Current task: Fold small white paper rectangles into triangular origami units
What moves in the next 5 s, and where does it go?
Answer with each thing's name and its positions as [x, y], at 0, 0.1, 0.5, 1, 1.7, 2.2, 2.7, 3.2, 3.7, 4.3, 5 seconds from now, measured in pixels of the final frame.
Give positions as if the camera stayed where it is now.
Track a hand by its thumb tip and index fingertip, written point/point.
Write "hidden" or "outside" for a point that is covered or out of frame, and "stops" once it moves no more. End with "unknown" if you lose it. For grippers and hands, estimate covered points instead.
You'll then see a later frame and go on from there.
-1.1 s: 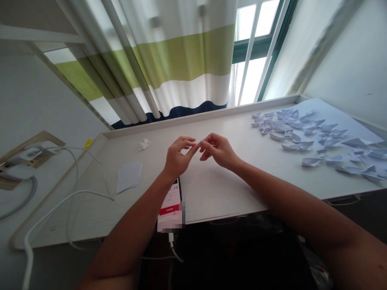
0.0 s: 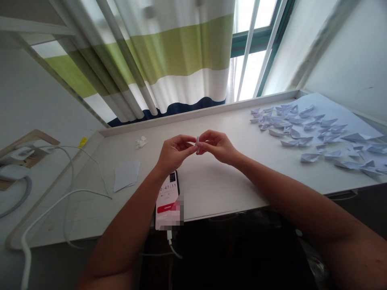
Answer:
left hand: [201, 149]/[198, 140] [201, 149]/[197, 140] [197, 146]/[197, 140] [200, 146]/[193, 138] [199, 143]/[197, 144] [201, 146]/[199, 147] [199, 145]/[198, 144] [199, 142]/[197, 141] [198, 145]/[196, 139] [193, 140]/[188, 141] [194, 143]/[190, 142]
right hand: [196, 146]/[198, 144] [196, 146]/[198, 144] [195, 142]/[194, 143] [194, 144]/[196, 142] [195, 145]/[196, 142] [195, 145]/[198, 147] [195, 144]/[197, 146] [195, 141]/[197, 144] [198, 138]/[199, 137] [196, 143]/[202, 140] [200, 144]/[198, 146]

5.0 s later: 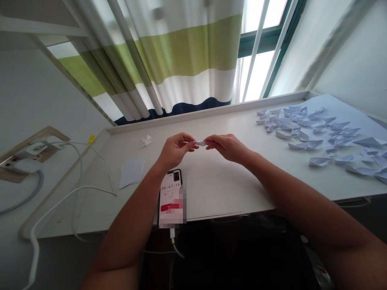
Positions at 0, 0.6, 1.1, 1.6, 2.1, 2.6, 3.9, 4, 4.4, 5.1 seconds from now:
left hand: [199, 143]/[195, 142] [197, 141]/[194, 141] [200, 144]/[197, 144] [201, 146]/[198, 145] [202, 147]/[198, 147] [201, 144]/[200, 144] [204, 144]/[201, 146] [203, 144]/[201, 145] [201, 145]/[202, 140] [203, 145]/[204, 147]
right hand: [205, 145]/[202, 146] [204, 141]/[204, 141] [205, 142]/[207, 146] [207, 136]/[209, 145] [204, 140]/[209, 146] [200, 149]/[207, 145] [202, 144]/[206, 144] [202, 143]/[205, 143] [203, 141]/[202, 139] [200, 143]/[200, 142]

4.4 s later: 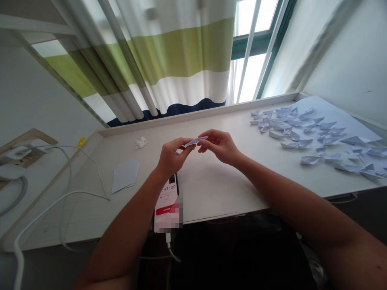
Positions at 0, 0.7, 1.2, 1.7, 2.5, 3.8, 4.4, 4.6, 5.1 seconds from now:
small white origami paper boat: [194, 142] [198, 144] [197, 146] [199, 148] [198, 148] [197, 143] [195, 142] [196, 141] [197, 145]
left hand: [197, 147]/[198, 141] [199, 146]/[200, 148] [196, 148]/[200, 141] [200, 151]/[202, 143] [201, 152]/[203, 145] [196, 148]/[193, 143] [193, 146]/[190, 144] [194, 147]/[191, 147] [196, 150]/[195, 150]
right hand: [198, 143]/[198, 140] [196, 145]/[195, 143] [196, 142]/[202, 143] [197, 146]/[206, 145] [199, 147]/[207, 141] [199, 143]/[201, 140] [199, 144]/[203, 143] [201, 139]/[203, 138] [199, 143]/[199, 142]

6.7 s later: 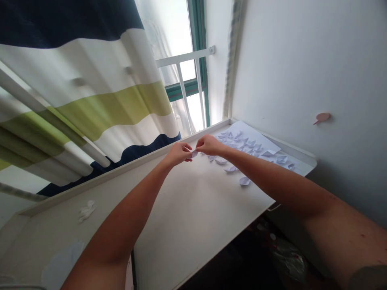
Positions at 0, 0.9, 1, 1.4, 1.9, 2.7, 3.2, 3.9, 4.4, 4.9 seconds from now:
white paper rectangle: [62, 264] [62, 264] [62, 264] [62, 264] [62, 264] [62, 279] [49, 282] [147, 187] [152, 193] [152, 203]
left hand: [194, 157]/[192, 152] [142, 176]/[140, 180] [117, 198]/[114, 203] outside outside/[35, 283] outside outside/[23, 287] [137, 198]/[141, 193] [143, 205]/[143, 195] [140, 205]/[142, 200]
right hand: [197, 152]/[196, 153] [169, 166]/[168, 165] [144, 184]/[142, 181] outside/[46, 287] outside/[50, 289] [41, 286]/[48, 285] [23, 280]/[25, 283] [135, 194]/[142, 187] [148, 199]/[149, 192] [151, 195]/[148, 200]

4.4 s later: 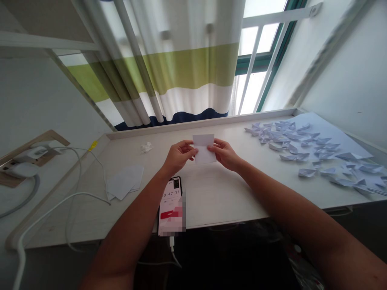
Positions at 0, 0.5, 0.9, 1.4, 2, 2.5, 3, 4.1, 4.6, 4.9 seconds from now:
white paper rectangle: [204, 148] [202, 156] [204, 155] [204, 157] [204, 151] [205, 155] [205, 153] [201, 150] [199, 148] [201, 151]
left hand: [200, 152]/[198, 146] [197, 151]/[197, 149] [200, 148]/[201, 149] [205, 156]/[201, 153] [204, 152]/[200, 156] [203, 150]/[200, 157] [207, 155]/[201, 158] [203, 150]/[199, 153] [201, 148]/[197, 153] [202, 151]/[197, 156]
right hand: [207, 148]/[204, 145] [209, 145]/[204, 150] [205, 152]/[204, 147] [203, 154]/[202, 155] [206, 146]/[207, 151] [206, 146]/[207, 153] [207, 145]/[208, 151] [206, 145]/[207, 156] [202, 150]/[211, 165] [205, 152]/[207, 159]

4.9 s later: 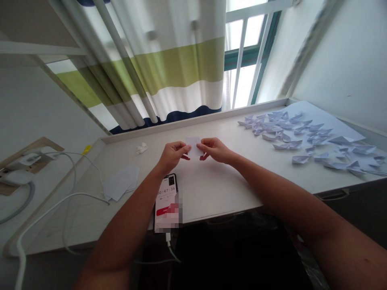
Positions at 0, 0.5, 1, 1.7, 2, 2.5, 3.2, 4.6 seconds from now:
white paper rectangle: [193, 147] [196, 149] [195, 148] [194, 151] [195, 154] [196, 154] [188, 146] [188, 149]
left hand: [194, 146]/[190, 152] [189, 145]/[191, 146] [194, 147]/[193, 143] [195, 146]/[194, 148] [198, 150]/[194, 151] [198, 150]/[194, 153] [186, 141]/[187, 145] [191, 144]/[192, 147]
right hand: [195, 145]/[200, 153] [199, 142]/[197, 145] [195, 144]/[195, 146] [194, 148]/[194, 147] [192, 150]/[194, 153] [192, 147]/[199, 157] [195, 148]/[188, 139] [194, 149]/[194, 148]

